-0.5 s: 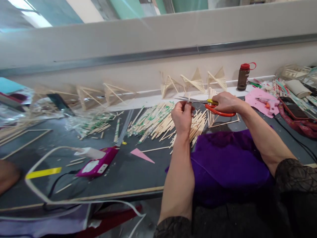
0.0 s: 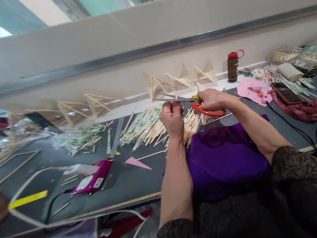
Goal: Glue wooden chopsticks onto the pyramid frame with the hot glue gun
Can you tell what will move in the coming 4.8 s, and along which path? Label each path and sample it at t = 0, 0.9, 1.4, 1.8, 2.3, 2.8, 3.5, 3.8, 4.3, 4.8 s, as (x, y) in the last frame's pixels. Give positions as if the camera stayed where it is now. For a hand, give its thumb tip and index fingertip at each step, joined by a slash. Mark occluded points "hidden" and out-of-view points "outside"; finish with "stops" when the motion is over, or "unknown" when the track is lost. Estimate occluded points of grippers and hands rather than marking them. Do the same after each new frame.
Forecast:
right hand: (193, 111)/(200, 107) (198, 105)/(202, 106) (192, 113)/(200, 104) (197, 107)/(200, 106) (196, 106)/(201, 105) (190, 114)/(201, 106) (196, 108)/(201, 105) (194, 109)/(201, 106) (192, 113)/(200, 104) (197, 108)/(201, 106)

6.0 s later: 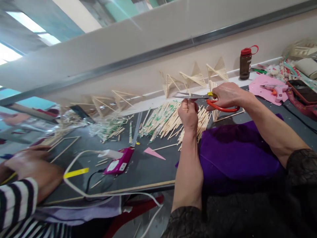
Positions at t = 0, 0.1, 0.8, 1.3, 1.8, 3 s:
right hand: (205, 109)/(217, 102) (206, 109)/(217, 102) (208, 108)/(214, 103) (211, 104)/(214, 104) (206, 109)/(212, 101) (209, 102)/(212, 100)

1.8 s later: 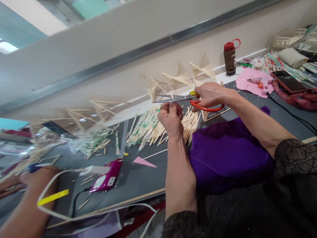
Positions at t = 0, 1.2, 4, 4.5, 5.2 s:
scissors with red and yellow handles: (190, 97) (191, 98) (261, 106) stops
wooden chopstick: (172, 100) (178, 102) hidden (226, 81) (189, 112)
left hand: (176, 97)/(173, 110) (176, 97)/(179, 102) unknown
right hand: (192, 110)/(198, 101) (195, 102)/(199, 99) (240, 90)/(237, 92) (234, 85)/(231, 83) (187, 101)/(191, 106)

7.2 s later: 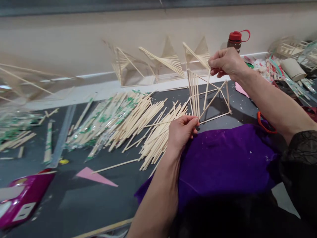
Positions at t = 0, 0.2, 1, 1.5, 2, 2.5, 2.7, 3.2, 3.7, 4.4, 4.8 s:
wooden chopstick: (207, 92) (205, 96) (202, 97) (202, 97) (201, 97) (201, 96) stops
left hand: (199, 119)/(199, 121) (200, 119)/(200, 121) (201, 121)/(207, 117) stops
right hand: (206, 66)/(211, 64) (204, 71)/(207, 68) (201, 77)/(204, 75) (201, 78)/(204, 76) (199, 79)/(203, 76) (198, 77)/(202, 76) (199, 78)/(200, 77) (198, 79)/(200, 76) (197, 78)/(198, 78) (196, 76)/(197, 77) (194, 77)/(197, 77)

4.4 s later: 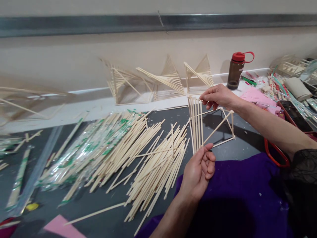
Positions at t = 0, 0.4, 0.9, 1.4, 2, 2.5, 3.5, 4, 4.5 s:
wooden chopstick: (202, 123) (202, 123) (202, 123) (202, 124) (202, 123) (206, 125) (198, 199) (193, 180) (201, 173)
left hand: (204, 147)/(212, 146) (204, 148)/(212, 146) (205, 146)/(212, 146) (205, 147)/(213, 146) (205, 147)/(213, 146) (210, 147)/(215, 151) (204, 190)/(209, 153) (200, 160)/(192, 155) (213, 156)/(206, 157)
right hand: (200, 100)/(201, 101) (197, 101)/(201, 101) (199, 101)/(201, 101) (200, 101)/(201, 101) (201, 103)/(201, 101) (201, 98)/(203, 98) (195, 152)/(204, 152) (169, 159)/(182, 145) (287, 125)/(283, 128)

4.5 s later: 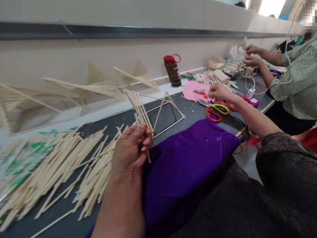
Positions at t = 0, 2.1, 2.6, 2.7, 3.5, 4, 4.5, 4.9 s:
wooden chopstick: (144, 140) (147, 143) (143, 143) (143, 141) (137, 139) (127, 141) (127, 139) (117, 140)
pink hot glue gun: (207, 93) (206, 65) (119, 50) (112, 64) (113, 71) (149, 64) (144, 85) (135, 95)
left hand: (150, 124)/(146, 128) (155, 127)/(152, 128) (149, 126)/(147, 129) (147, 126)/(146, 129) (142, 126)/(140, 129) (126, 123)/(130, 125) (125, 123)/(130, 126) (106, 122)/(117, 124)
right hand: (210, 96)/(209, 99) (206, 70)/(207, 74) (130, 73)/(141, 76) (132, 82)/(136, 85) (140, 91)/(141, 89) (158, 82)/(155, 80) (149, 93)/(150, 94) (136, 95)/(147, 103)

